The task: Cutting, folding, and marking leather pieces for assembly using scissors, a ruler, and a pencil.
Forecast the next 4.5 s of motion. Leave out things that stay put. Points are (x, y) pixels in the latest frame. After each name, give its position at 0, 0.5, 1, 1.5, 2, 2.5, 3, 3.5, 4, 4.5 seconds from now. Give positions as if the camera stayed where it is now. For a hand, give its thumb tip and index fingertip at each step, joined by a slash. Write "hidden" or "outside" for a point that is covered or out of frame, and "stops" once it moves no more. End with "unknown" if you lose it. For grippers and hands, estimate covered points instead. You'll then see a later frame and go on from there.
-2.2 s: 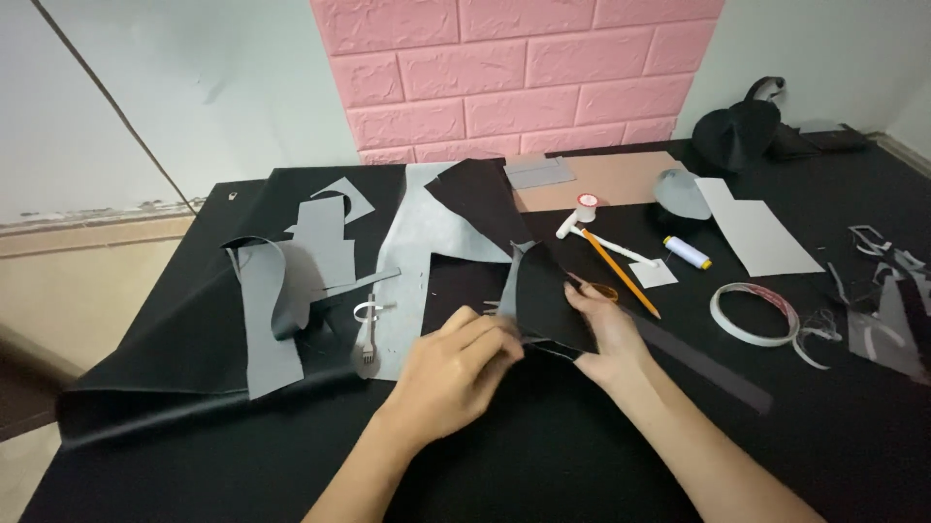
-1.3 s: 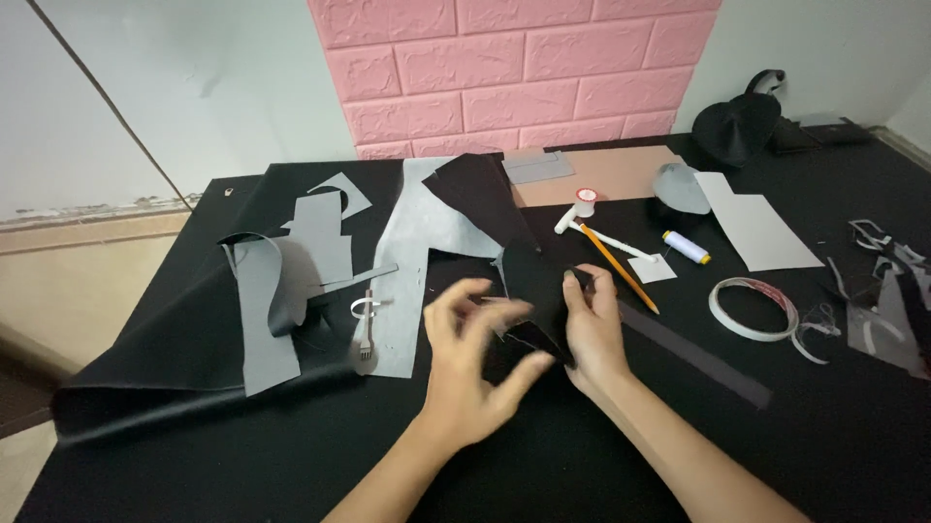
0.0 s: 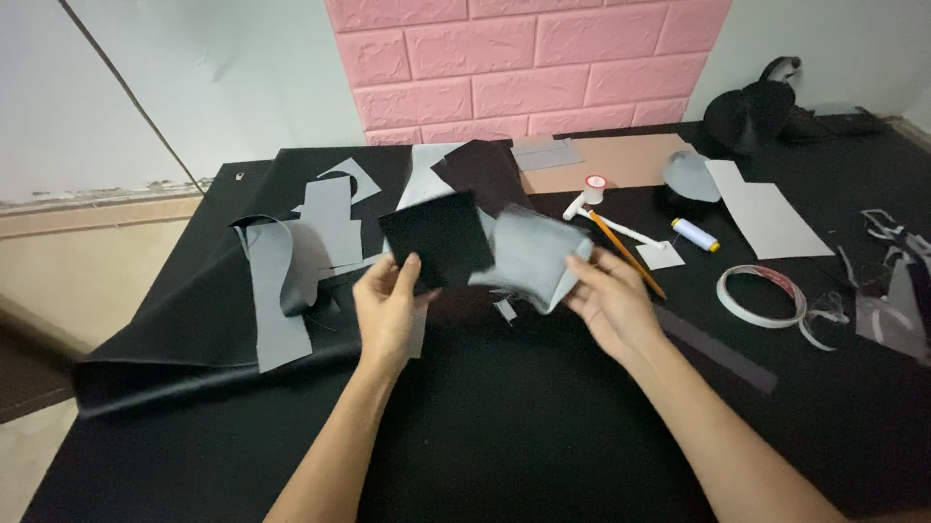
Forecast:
black leather square with marked gray back: (435, 241) (529, 393) (519, 405) (505, 418) (485, 459) (485, 459) (485, 459) (485, 459) (493, 437) (496, 399)
folded gray and black leather pouch: (534, 257) (559, 254) (563, 272) stops
white tape strip: hidden hidden hidden outside outside outside outside (524, 442) (525, 456) (509, 456)
left hand: (423, 249)/(426, 247) (493, 417)/(511, 393) (507, 362)/(508, 335) (513, 340)/(524, 291) outside/(124, 512) outside outside (525, 417)/(528, 418) (538, 424)/(542, 424) (531, 433)/(537, 419)
right hand: (561, 256)/(569, 239) (581, 253)/(634, 236) (563, 275)/(565, 252) (542, 403)/(529, 372) (552, 412)/(545, 365) (539, 392)/(535, 359) (540, 386)/(536, 356) (546, 383)/(533, 369) (538, 399)/(530, 392) (542, 406)/(536, 402)

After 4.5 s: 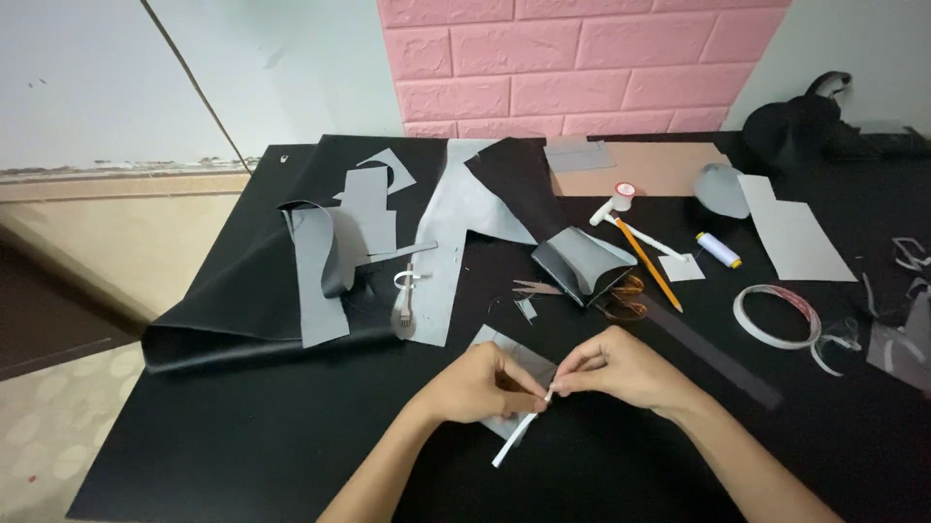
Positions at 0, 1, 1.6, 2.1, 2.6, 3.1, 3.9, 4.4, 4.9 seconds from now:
black leather square with marked gray back: (516, 375) (513, 379) (501, 358) (509, 361) stops
white tape strip: (522, 427) (537, 402) (529, 375) (529, 400) (536, 389) stops
left hand: (544, 408)/(550, 398) (516, 421)/(496, 389) (549, 416)/(529, 392) (529, 404)/(517, 389) (537, 392)/(527, 383) (534, 389)/(525, 378) (529, 394)/(520, 384) stops
right hand: (556, 386)/(550, 383) (553, 356)/(554, 360) (559, 348)/(554, 350) (557, 366)/(553, 365) stops

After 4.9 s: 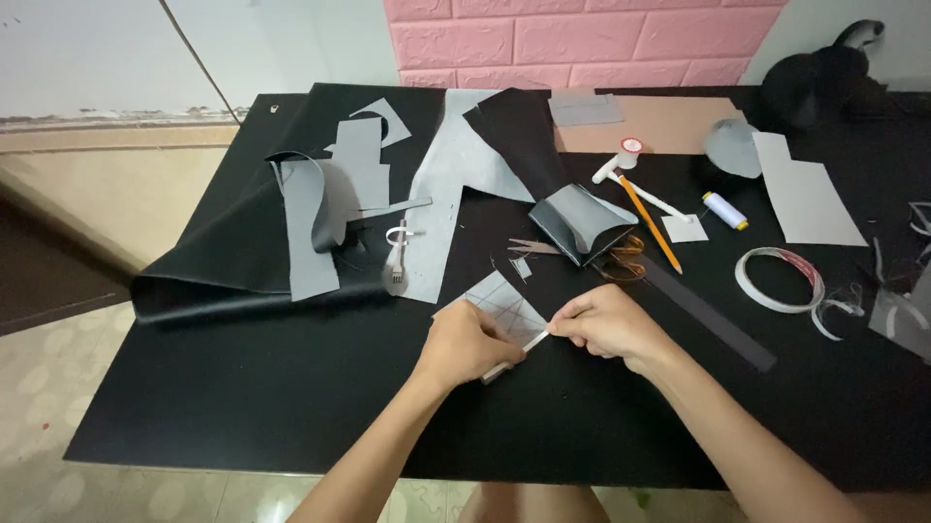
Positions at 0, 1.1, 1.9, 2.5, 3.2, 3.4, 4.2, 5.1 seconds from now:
black leather square with marked gray back: (498, 315) (491, 317) (494, 324) (494, 325) (493, 332) (493, 332) (518, 263) (509, 237)
white tape strip: (527, 347) (514, 356) (516, 358) (519, 355) (509, 367) (508, 368) (567, 270) (576, 250)
orange-handled scissors: (577, 254) (577, 254) (577, 254) (577, 254) (577, 254) (577, 254) (577, 254) (613, 265)
left hand: (518, 357)/(511, 346) (512, 360)/(500, 367) (496, 376)/(489, 366) (491, 379)/(490, 368) (470, 401)/(476, 368) (495, 338)/(470, 280) (543, 269)/(526, 241) (503, 243)/(496, 237)
right hand: (553, 329)/(551, 326) (527, 391)/(528, 339) (527, 398)/(513, 355) (528, 397)/(509, 363) (527, 397)/(506, 365) (526, 400)/(503, 360) (552, 307)/(561, 285) (638, 276)/(626, 242)

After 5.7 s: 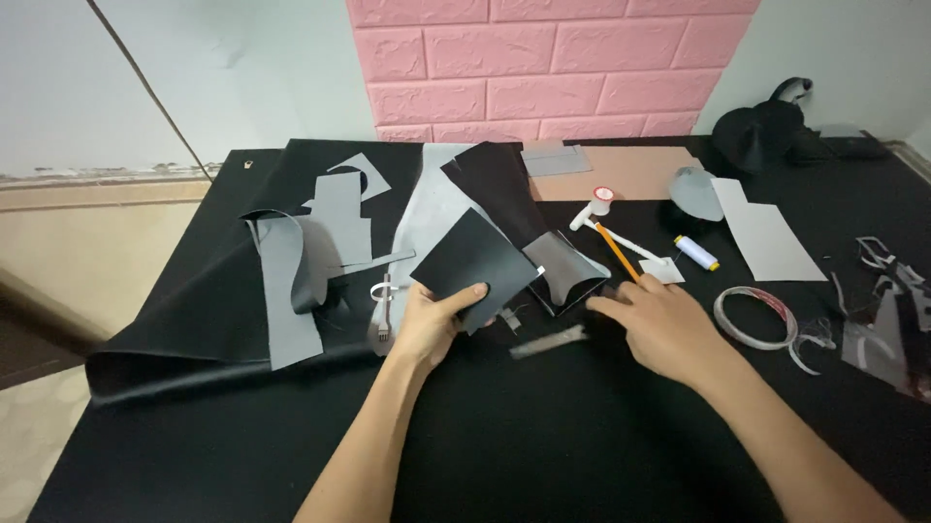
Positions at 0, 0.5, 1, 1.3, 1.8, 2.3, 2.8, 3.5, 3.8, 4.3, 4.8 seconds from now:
black leather square with marked gray back: (474, 266) (453, 264) (503, 336) (495, 358) (469, 338) (466, 336) (464, 338) (464, 267) (446, 246) (487, 285) (422, 226)
white tape strip: (541, 270) (510, 239) (535, 280) (498, 289) hidden hidden hidden hidden (512, 232) (500, 242) (488, 251)
orange-handled scissors: (580, 334) (534, 282) (547, 278) (523, 291) (501, 314) (502, 311) (500, 311) (531, 282) (544, 278) (561, 275) (535, 287)
left hand: (490, 279)/(478, 267) (475, 261)/(453, 256) (435, 260)/(442, 230) (503, 308)/(501, 288) (471, 292)/(461, 274) (475, 288)/(465, 274) (475, 288)/(463, 274) (458, 287)/(447, 269) (442, 258)/(433, 258) (469, 276)/(465, 264) (450, 273)/(417, 242)
right hand: (637, 330)/(596, 310) (517, 308)/(517, 293) (520, 325)/(526, 286) (496, 325)/(501, 298) (490, 340)/(497, 349) (486, 341)/(502, 359) (488, 338)/(499, 352) (523, 297)/(512, 303) (528, 291)/(519, 289) (529, 297)/(535, 275) (520, 298)/(511, 297)

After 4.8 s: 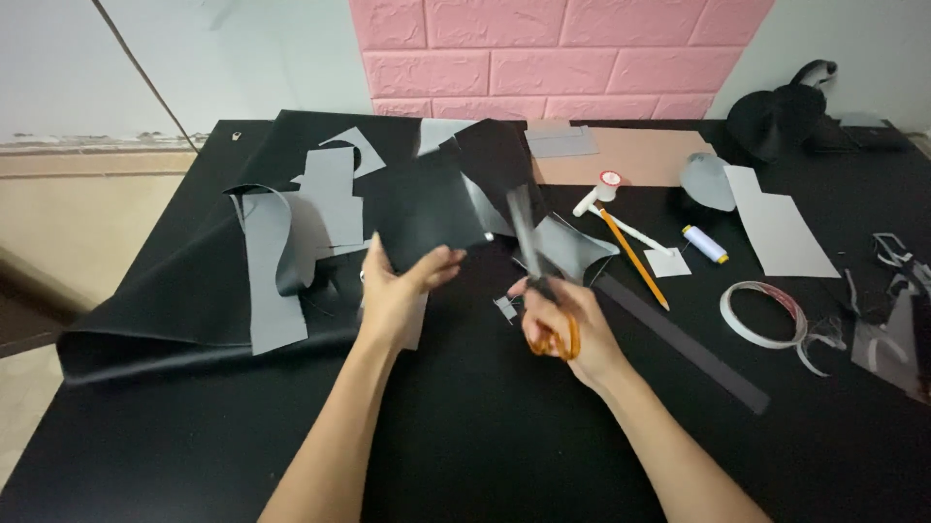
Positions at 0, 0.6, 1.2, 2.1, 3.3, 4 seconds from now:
black leather square with marked gray back: (419, 208) (416, 210) (428, 220) (436, 219) (535, 302) (470, 340)
white tape strip: (489, 237) (489, 233) hidden hidden (532, 347) hidden
orange-handled scissors: (537, 276) (518, 291) (518, 289) (519, 289) (537, 254) (582, 254)
left hand: (447, 259)/(413, 224) (441, 240)/(412, 217) (457, 253)/(429, 224) (460, 255)/(432, 226) (521, 313)/(512, 260) (466, 269)/(468, 264)
right hand: (521, 288)/(511, 286) (509, 316)/(500, 318) (505, 313)/(499, 311) (495, 309)/(496, 311) (540, 263)/(528, 274) (580, 247)/(552, 254)

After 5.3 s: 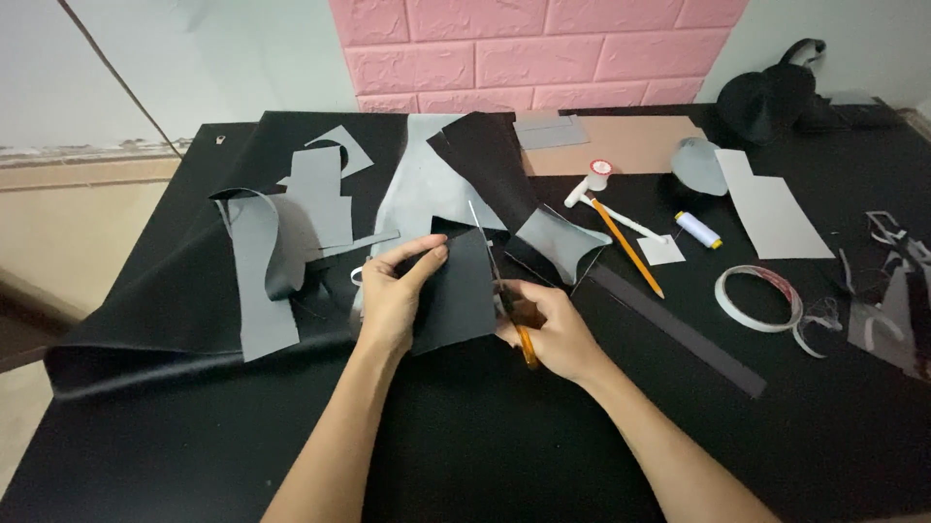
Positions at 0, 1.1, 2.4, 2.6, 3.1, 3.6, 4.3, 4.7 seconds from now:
black leather square with marked gray back: (455, 298) (463, 298) (482, 392) stops
orange-handled scissors: (499, 286) (504, 282) (505, 276) (505, 276) (532, 266) (517, 284) (529, 278) (550, 302)
left hand: (449, 250)/(439, 236) (453, 251)/(445, 234) (480, 269)/(462, 267) (481, 263)/(468, 266) (455, 267)/(455, 268) (486, 282)/(487, 279) (474, 278)/(480, 272) (496, 307)/(502, 309)
right hand: (478, 329)/(473, 295) (498, 330)/(489, 315) (530, 299)/(520, 271) (531, 295)/(522, 274) (570, 292)/(554, 256) (561, 314)/(537, 268) (577, 311)/(545, 262) (603, 343)/(568, 284)

